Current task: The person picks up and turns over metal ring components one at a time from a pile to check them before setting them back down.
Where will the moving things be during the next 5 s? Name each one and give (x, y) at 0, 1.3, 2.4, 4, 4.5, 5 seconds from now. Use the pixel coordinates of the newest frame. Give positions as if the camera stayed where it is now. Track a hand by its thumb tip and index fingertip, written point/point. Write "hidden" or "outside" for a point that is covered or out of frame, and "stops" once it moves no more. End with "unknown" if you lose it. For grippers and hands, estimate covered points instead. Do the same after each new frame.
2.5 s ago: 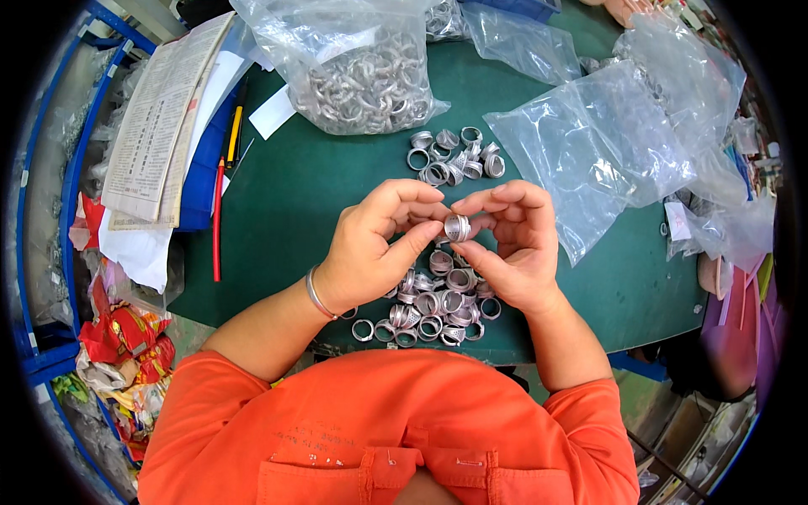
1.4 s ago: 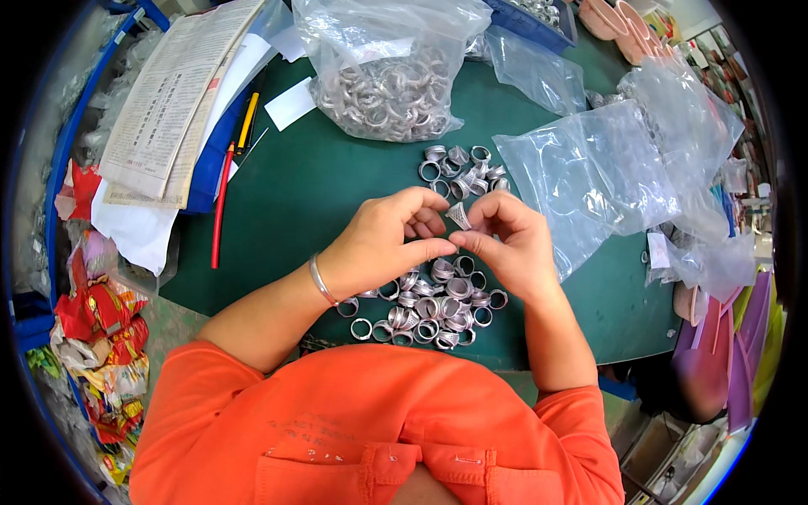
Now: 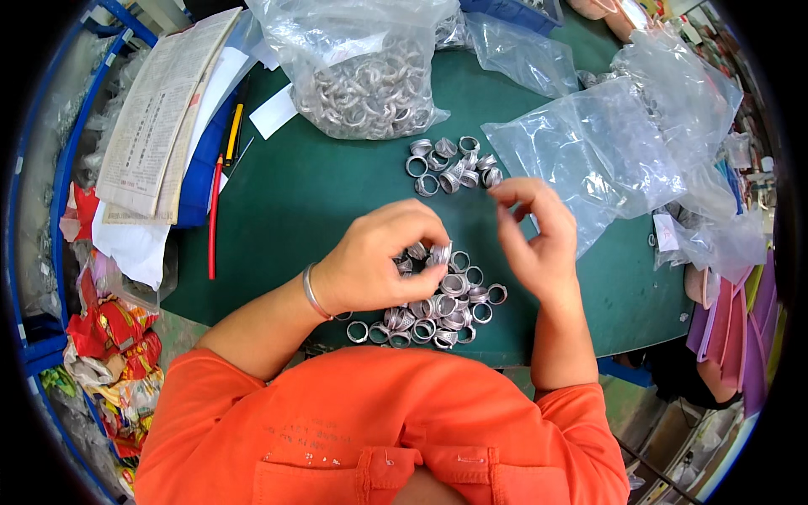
patterned silver metal ring: (438, 256) (455, 219) (445, 234) (443, 237) (449, 250) (444, 233)
left hand: (434, 265)/(444, 242) (431, 242)/(426, 219) (436, 246)/(442, 205) (434, 256)/(438, 222) (432, 280)/(437, 265) (442, 248)/(435, 196)
right hand: (506, 209)/(502, 195) (453, 240)/(458, 206) (450, 248)/(464, 220) (483, 225)/(482, 200) (490, 186)/(498, 165) (476, 229)/(471, 197)

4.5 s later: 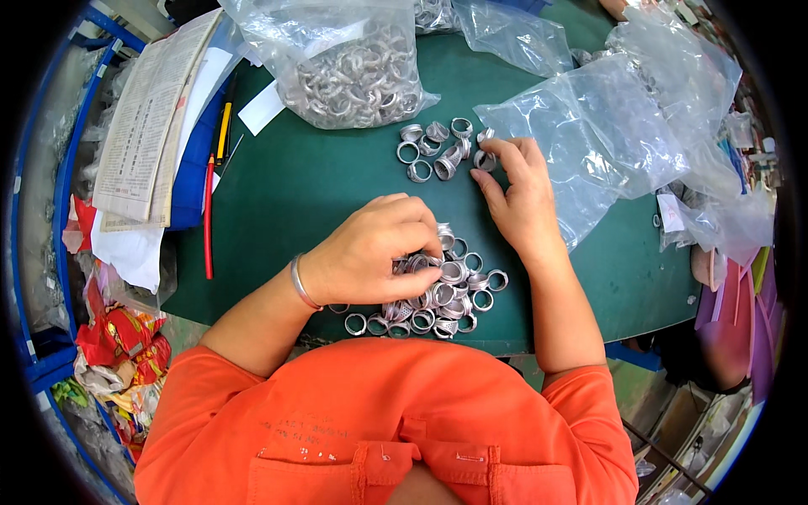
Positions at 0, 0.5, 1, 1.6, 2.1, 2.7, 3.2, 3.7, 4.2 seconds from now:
patterned silver metal ring: (444, 236) (437, 219) (441, 217) (456, 222) (440, 209) (458, 231) (450, 220) (448, 222) (449, 212)
left hand: (428, 268)/(432, 252) (436, 234)/(426, 181) (430, 234)/(434, 202) (439, 214)/(441, 208) (430, 199)/(435, 196) (449, 247)/(445, 202) (443, 238)/(442, 204) (441, 239)/(442, 208) (430, 225)/(436, 212)
right hand: (485, 169)/(492, 147) (472, 214)/(463, 180) (448, 222)/(457, 206) (452, 216)/(442, 212) (458, 215)/(441, 206) (455, 225)/(450, 209) (456, 218)/(446, 206) (455, 218)/(447, 209) (450, 225)/(456, 191)

